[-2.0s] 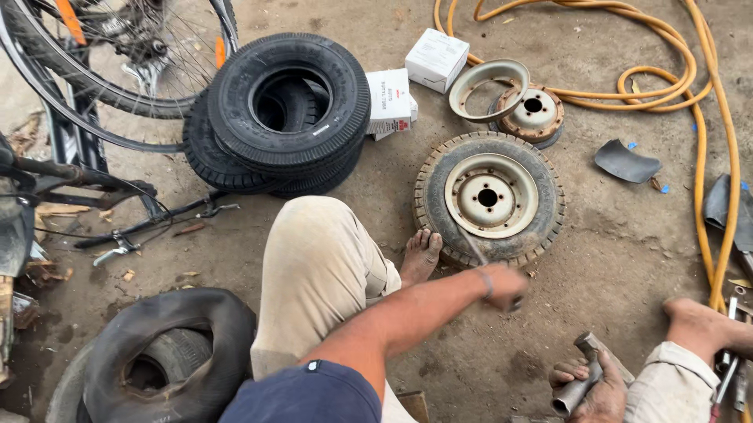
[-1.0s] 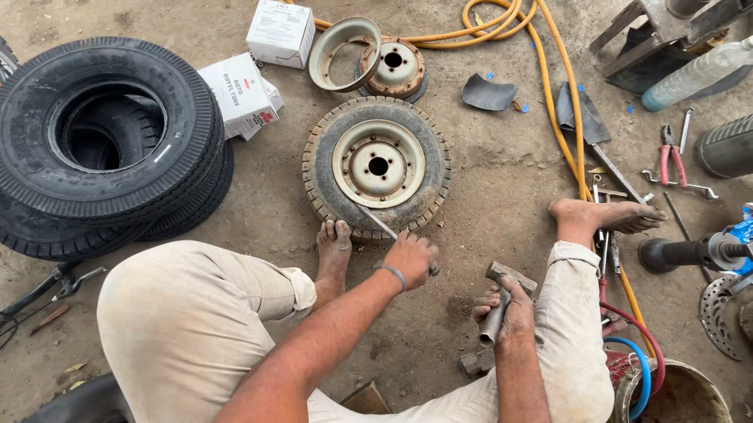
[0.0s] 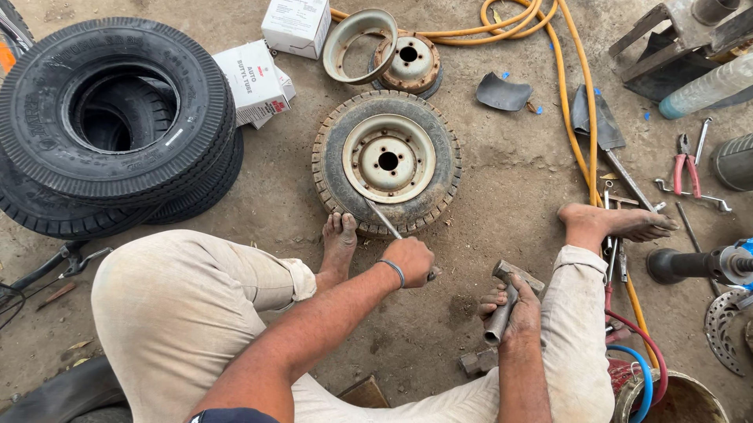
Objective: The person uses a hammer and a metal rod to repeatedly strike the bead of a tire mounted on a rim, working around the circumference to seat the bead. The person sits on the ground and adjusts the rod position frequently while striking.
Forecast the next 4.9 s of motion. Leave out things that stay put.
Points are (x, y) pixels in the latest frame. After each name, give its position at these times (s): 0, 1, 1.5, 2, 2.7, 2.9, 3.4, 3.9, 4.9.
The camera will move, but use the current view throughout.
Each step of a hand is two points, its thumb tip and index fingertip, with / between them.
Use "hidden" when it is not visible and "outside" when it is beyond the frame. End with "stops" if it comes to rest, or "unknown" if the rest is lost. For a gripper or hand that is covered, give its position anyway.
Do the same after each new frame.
steel tire lever rod: (400, 237) (433, 229) (439, 222) (444, 219) (433, 223) (435, 225) (424, 225) (424, 224) (405, 230)
steel-handled club hammer: (508, 300) (525, 294) (459, 279) (516, 312) (702, 416) (690, 399) (568, 315) (470, 285) (470, 286)
left hand: (430, 270)/(414, 268) (466, 253)/(456, 251) (472, 227)/(455, 235) (478, 223)/(461, 231) (466, 226)/(448, 237) (468, 229)/(451, 237) (463, 231)/(439, 244) (452, 230)/(440, 236) (433, 233)/(419, 237)
right hand: (514, 275)/(506, 288) (514, 287)/(517, 294) (445, 291)/(453, 288) (535, 303)/(544, 316) (616, 355)/(617, 373) (532, 318)/(538, 333) (511, 307)/(513, 315) (449, 295)/(458, 303) (435, 289)/(440, 305)

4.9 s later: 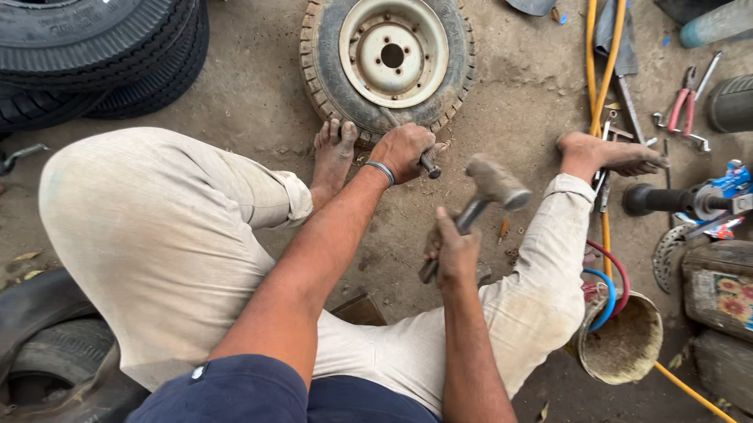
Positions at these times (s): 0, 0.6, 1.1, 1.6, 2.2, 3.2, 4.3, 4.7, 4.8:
steel tire lever rod: (408, 142) (397, 130) (396, 141) (401, 150) (454, 128) (438, 129) (416, 129) (408, 126) (408, 130)
steel-handled club hammer: (476, 207) (664, 308) (484, 203) (535, 227) (581, 272) (621, 319) (509, 214) (500, 261) (450, 204)
left hand: (439, 148)/(423, 151) (427, 129)/(408, 135) (414, 161)/(408, 160) (426, 177)/(421, 174) (488, 138)/(465, 143) (472, 127)/(448, 141) (450, 138)/(431, 144) (438, 129)/(421, 135) (439, 133)/(422, 137)
right hand: (439, 208)/(442, 224) (664, 290)/(652, 282) (446, 208)/(449, 221) (487, 216)/(486, 232) (528, 239)/(528, 239) (586, 245)/(575, 243) (468, 220)/(472, 228) (456, 216)/(458, 223) (432, 202)/(432, 213)

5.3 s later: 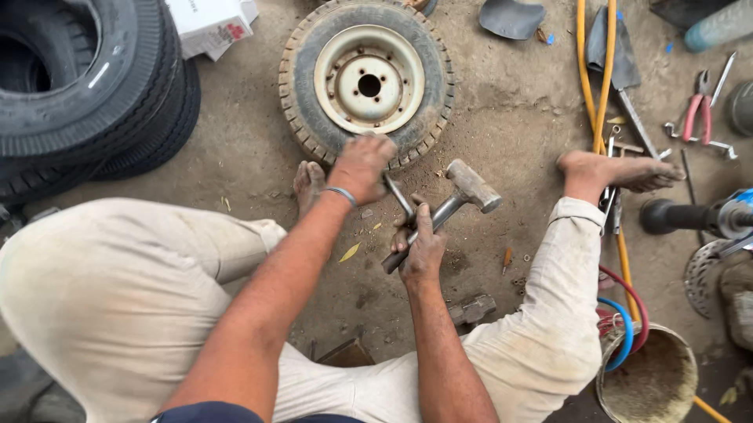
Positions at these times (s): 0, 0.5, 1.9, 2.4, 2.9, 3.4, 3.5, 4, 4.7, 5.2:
worn tire on cream rim: (368, 86) (358, 91) (387, 111) stops
steel tire lever rod: (393, 188) (399, 183) (430, 189) (408, 192) (407, 194) (402, 187) (399, 189) (389, 185) (380, 182) (422, 197)
steel-handled club hammer: (451, 206) (463, 212) (477, 275) (622, 379) (499, 275) (454, 278) (456, 268) (519, 415) (505, 404) (516, 279)
left hand: (392, 183)/(385, 146) (319, 169)/(345, 122) (452, 184)/(440, 189) (435, 189)/(418, 197) (439, 191)/(426, 196) (432, 184)/(422, 193) (433, 188)/(423, 196) (419, 182)/(401, 189) (408, 179)/(392, 186) (450, 221)/(438, 218)
right hand: (425, 207)/(415, 200) (433, 211)/(428, 214) (450, 272)/(452, 280) (573, 328)/(554, 333) (460, 284)/(468, 290) (430, 269)/(436, 286) (427, 267)/(434, 283) (465, 294)/(467, 302) (446, 291)/(453, 288) (462, 269)/(466, 282)

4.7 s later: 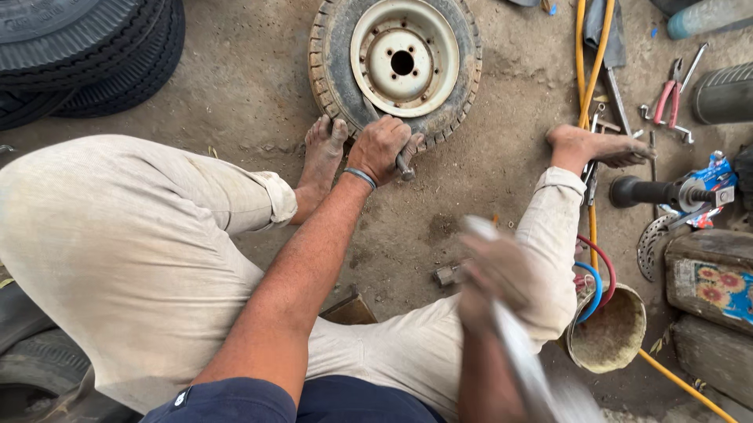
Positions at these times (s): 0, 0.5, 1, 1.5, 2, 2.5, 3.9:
worn tire on cream rim: (400, 63) (400, 63) (400, 63) (400, 63) (400, 63) (400, 63) (393, 84)
steel tire lever rod: (387, 139) (423, 158) (447, 148) (432, 142) (428, 147) (421, 145) (441, 177)
steel-handled club hammer: (520, 347) (521, 238) (567, 346) (663, 373) (576, 252) (459, 222) (490, 197)
left hand: (416, 137)/(399, 143) (449, 184)/(437, 181) (478, 156)/(458, 160) (469, 144)/(448, 152) (466, 152)/(446, 159) (451, 149)/(439, 156) (398, 182)/(394, 121)
right hand: (465, 245)/(470, 242) (469, 228)/(471, 241) (520, 246)/(515, 250) (641, 312)/(628, 302) (513, 254)/(505, 262) (430, 223)/(432, 236) (450, 205)/(444, 206)

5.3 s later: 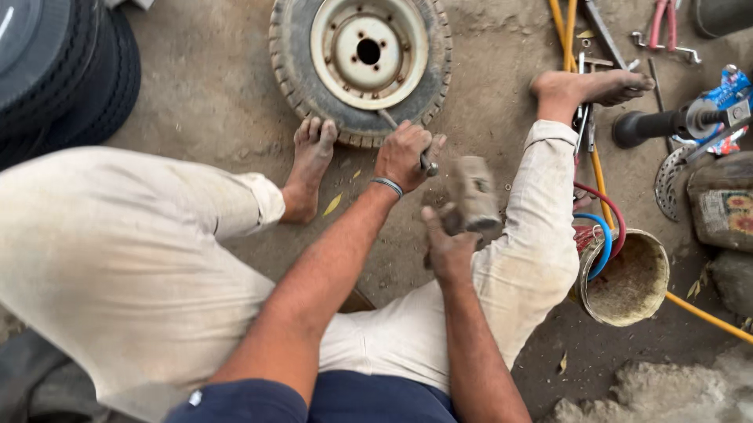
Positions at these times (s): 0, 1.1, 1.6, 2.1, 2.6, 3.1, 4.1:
steel tire lever rod: (407, 140) (365, 134) (359, 127) (346, 116) (330, 113) (390, 149) (407, 137)
steel-handled club hammer: (465, 209) (535, 324) (420, 197) (378, 191) (376, 183) (469, 199) (450, 199)
left hand: (442, 142)/(422, 153) (392, 124)/(376, 136) (385, 120)/(371, 128) (374, 115)/(362, 114) (350, 106)/(346, 107) (418, 182)/(417, 177) (443, 135)/(425, 145)
right hand: (424, 218)/(432, 226) (459, 261)/(463, 261) (393, 216)/(408, 211) (376, 207)/(382, 205) (372, 210)/(378, 199) (425, 199)/(433, 211) (435, 208)/(442, 219)

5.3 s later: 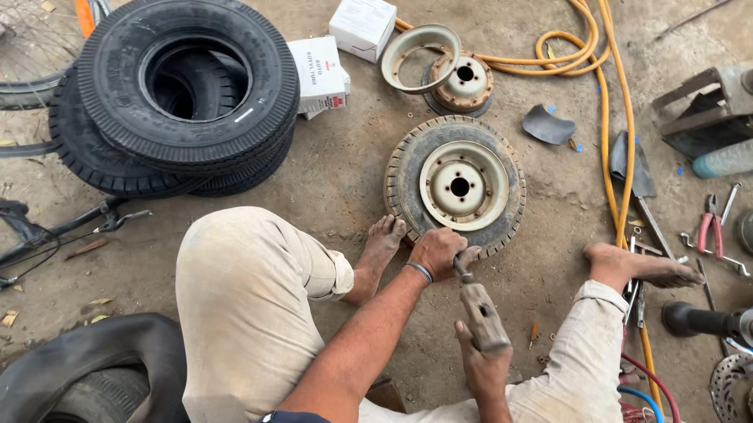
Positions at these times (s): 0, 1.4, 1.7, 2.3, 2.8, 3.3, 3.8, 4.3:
steel tire lever rod: (452, 250) (458, 284) (528, 258) (530, 252) (530, 230) (527, 237) (505, 247) (531, 288)
steel-handled club hammer: (482, 325) (539, 347) (571, 372) (578, 377) outside (607, 312) (600, 310) (602, 363)
left hand: (471, 246)/(458, 249) (475, 306)/(467, 301) (547, 281)/(538, 272) (559, 264)/(543, 261) (560, 229)/(546, 229) (559, 245)/(543, 243) (518, 267)/(518, 263) (563, 298)/(541, 301)
right hand: (460, 323)/(471, 311) (507, 334)/(507, 348) (533, 350)/(529, 367) (543, 360)/(536, 379) (671, 412)/(666, 416) (571, 303)/(572, 317) (558, 309)/(564, 323) (589, 347)/(564, 341)

